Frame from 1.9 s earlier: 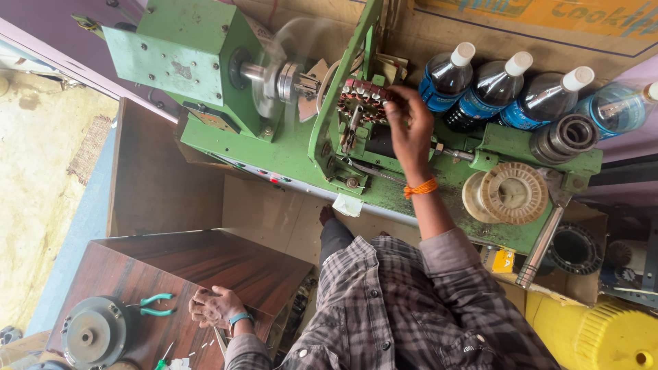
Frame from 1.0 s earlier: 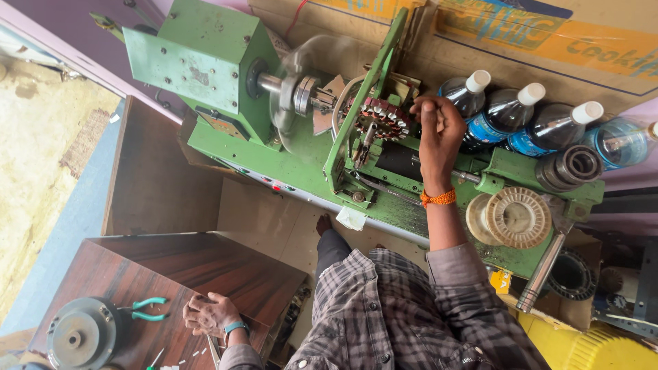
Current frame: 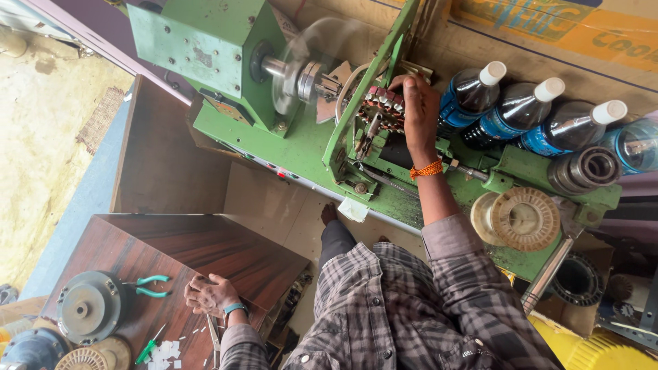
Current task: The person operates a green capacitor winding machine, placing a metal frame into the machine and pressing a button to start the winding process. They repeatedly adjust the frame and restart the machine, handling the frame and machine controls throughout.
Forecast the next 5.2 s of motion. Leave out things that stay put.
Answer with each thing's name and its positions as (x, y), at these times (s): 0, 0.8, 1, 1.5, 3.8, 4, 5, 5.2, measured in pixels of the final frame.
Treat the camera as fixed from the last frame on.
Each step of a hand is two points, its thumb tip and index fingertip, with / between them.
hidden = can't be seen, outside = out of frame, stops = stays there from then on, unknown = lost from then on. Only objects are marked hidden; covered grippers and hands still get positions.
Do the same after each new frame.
copper-wound stator frame: (382, 107) (385, 107) (384, 107) (386, 106) (402, 119) (402, 119) (417, 118) (414, 119)
steel lever handle: (546, 275) (546, 275) (546, 275) (546, 275) hidden (629, 279) stops
curved steel winding flyer arm: (290, 79) (290, 79) (290, 79) (290, 79) (289, 108) (286, 109) (288, 116) (288, 116)
left hand: (211, 273)/(196, 278) (211, 273)/(199, 277) (211, 273)/(197, 277) (212, 272)/(198, 276) (340, 194)/(338, 161) (339, 192)/(337, 159) (329, 180)/(321, 146) (311, 143)/(317, 138)

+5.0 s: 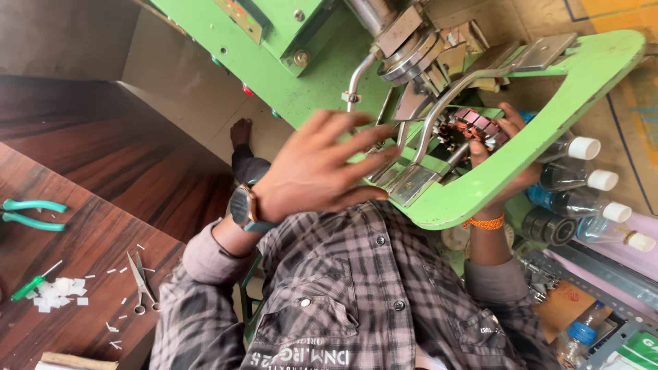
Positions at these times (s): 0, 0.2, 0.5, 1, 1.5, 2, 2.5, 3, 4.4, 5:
copper-wound stator frame: (472, 132) (468, 130) (464, 123) (455, 124) (455, 130) (459, 134) (460, 128) (447, 108) (477, 131) (477, 131)
steel lever handle: (517, 287) (517, 287) (517, 287) (517, 287) (517, 287) (517, 287) (517, 287) (517, 287) (499, 286) (475, 278)
curved steel winding flyer arm: (355, 84) (355, 84) (355, 84) (355, 84) (355, 84) (355, 84) (355, 84) (355, 84) (360, 69) (361, 72)
left hand: (368, 187)/(377, 144) (336, 100)/(340, 92) (415, 118)/(417, 99) (414, 107)/(416, 96) (413, 126)/(417, 121) (416, 128)/(417, 124) (417, 119)/(417, 114) (413, 98)/(407, 70) (357, 194)/(384, 157) (354, 174)/(383, 159)
right hand: (473, 138)/(499, 119) (470, 135)/(499, 117) (467, 133)/(498, 112) (462, 137)/(489, 115) (458, 140)/(485, 120) (462, 141)/(488, 120) (461, 137)/(490, 117) (513, 164)/(531, 134) (513, 286)/(490, 290) (490, 291)/(462, 289)

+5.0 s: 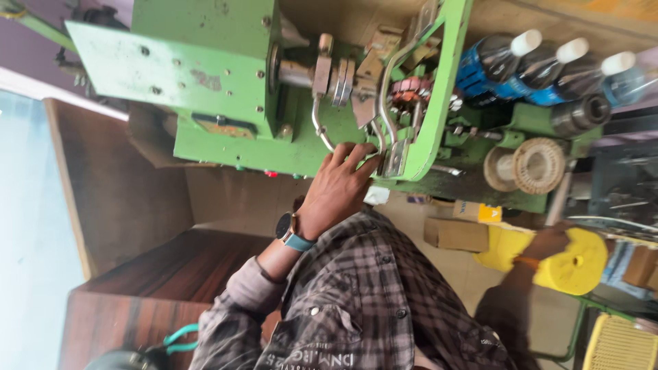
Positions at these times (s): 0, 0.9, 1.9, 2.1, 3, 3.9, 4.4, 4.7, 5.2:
copper-wound stator frame: (419, 92) (412, 89) (406, 91) (405, 92) (407, 91) (413, 95) (415, 94) stops
curved steel winding flyer arm: (317, 115) (312, 90) stops
left hand: (367, 182)/(379, 158) (320, 182)/(303, 158) (276, 185)/(277, 176) (287, 184)/(287, 172) (318, 214)/(313, 210) (321, 206)/(319, 202) (322, 209)/(318, 205) (323, 201)/(318, 206) (322, 200)/(319, 207)
right hand: (588, 210)/(562, 225) (406, 100)/(399, 76) (402, 99)/(405, 74) (396, 98)/(401, 72) (417, 76)/(405, 48) (450, 77)/(416, 77) (418, 100)/(425, 82) (418, 99)/(420, 84) (413, 94)/(420, 83)

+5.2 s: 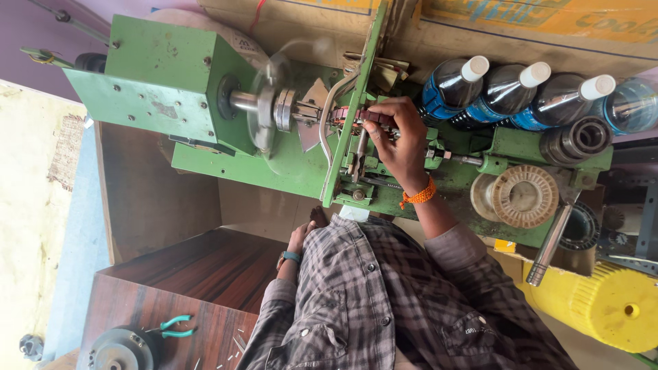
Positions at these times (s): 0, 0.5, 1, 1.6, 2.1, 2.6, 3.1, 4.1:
copper-wound stator frame: (367, 119) (369, 120) (369, 122) (372, 117) (374, 113) (382, 108) (383, 105) (381, 95)
left hand: (319, 214)/(319, 220) (324, 219)/(322, 218) (322, 216)/(319, 218) (327, 222)/(330, 215) (311, 260)/(317, 249) (316, 244)/(322, 235) (311, 252)/(315, 246) (299, 233)/(299, 229)
right hand: (365, 120)/(373, 109) (378, 131)/(383, 108) (381, 125)/(387, 115) (425, 96)/(417, 93) (398, 74)/(383, 80) (415, 69)/(407, 72) (414, 76)/(405, 79) (407, 74)/(393, 79)

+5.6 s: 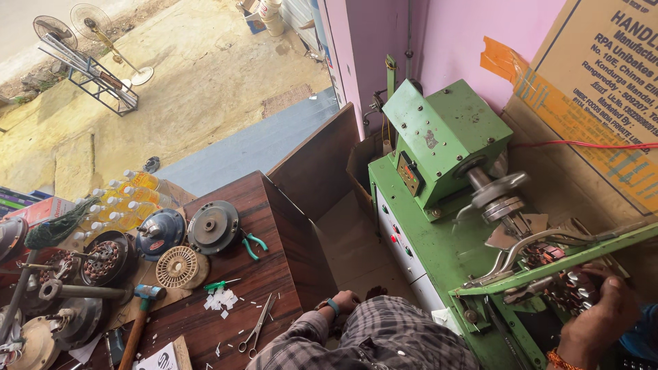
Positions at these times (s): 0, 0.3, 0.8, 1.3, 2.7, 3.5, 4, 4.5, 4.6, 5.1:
copper-wound stator frame: (563, 277) (563, 278) (561, 277) (561, 279) (575, 306) (575, 306) (575, 306) (575, 306) (575, 306) (589, 320)
curved steel winding flyer arm: (485, 195) (485, 195) (485, 195) (485, 195) (466, 215) (472, 219) (469, 218) (465, 220) (465, 222) (467, 228)
left hand: (368, 306)/(365, 302) (370, 302)/(367, 298) (370, 306)/(366, 302) (372, 308)/(369, 303) (453, 260)/(461, 252) (455, 316)/(493, 288) (459, 312)/(488, 286) (459, 304)/(496, 288) (460, 303)/(495, 289) (458, 282)/(476, 268)
right hand: (606, 290)/(588, 279) (605, 287)/(587, 279) (606, 286)/(587, 282) (607, 288)/(587, 285) outside outside outside outside (636, 342)/outside (579, 311)/(621, 303)

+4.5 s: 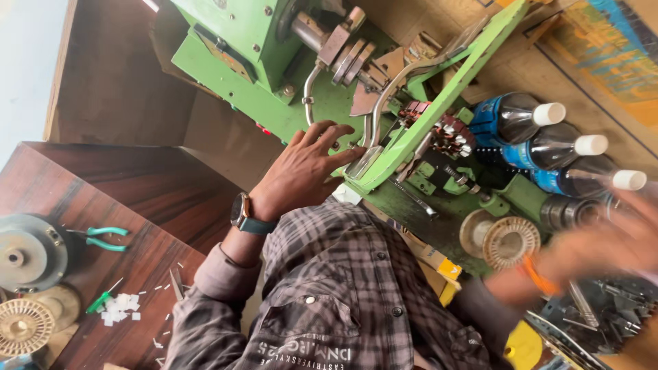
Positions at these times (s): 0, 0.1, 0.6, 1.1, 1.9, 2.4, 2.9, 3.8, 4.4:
copper-wound stator frame: (437, 127) (437, 127) (446, 131) (453, 139) (443, 132) (456, 131) (446, 116) (450, 126) (444, 129)
steel lever handle: (583, 305) (583, 305) (583, 305) (583, 305) hidden hidden hidden (551, 296) (527, 295)
left hand: (342, 182)/(367, 150) (341, 180)/(366, 151) (331, 164)/(341, 141) (403, 135)/(407, 121) (412, 135)/(413, 131) (412, 123)/(410, 117) (414, 119)/(410, 103) (415, 122)/(415, 119) (406, 108)/(410, 106)
right hand: (549, 167)/(578, 160) (483, 139)/(502, 125) (438, 129)/(468, 105) (438, 129)/(466, 112) (431, 128)/(459, 107) (436, 128)/(458, 111) (439, 121)/(459, 98) (579, 308)/(548, 311) (551, 309)/(528, 313)

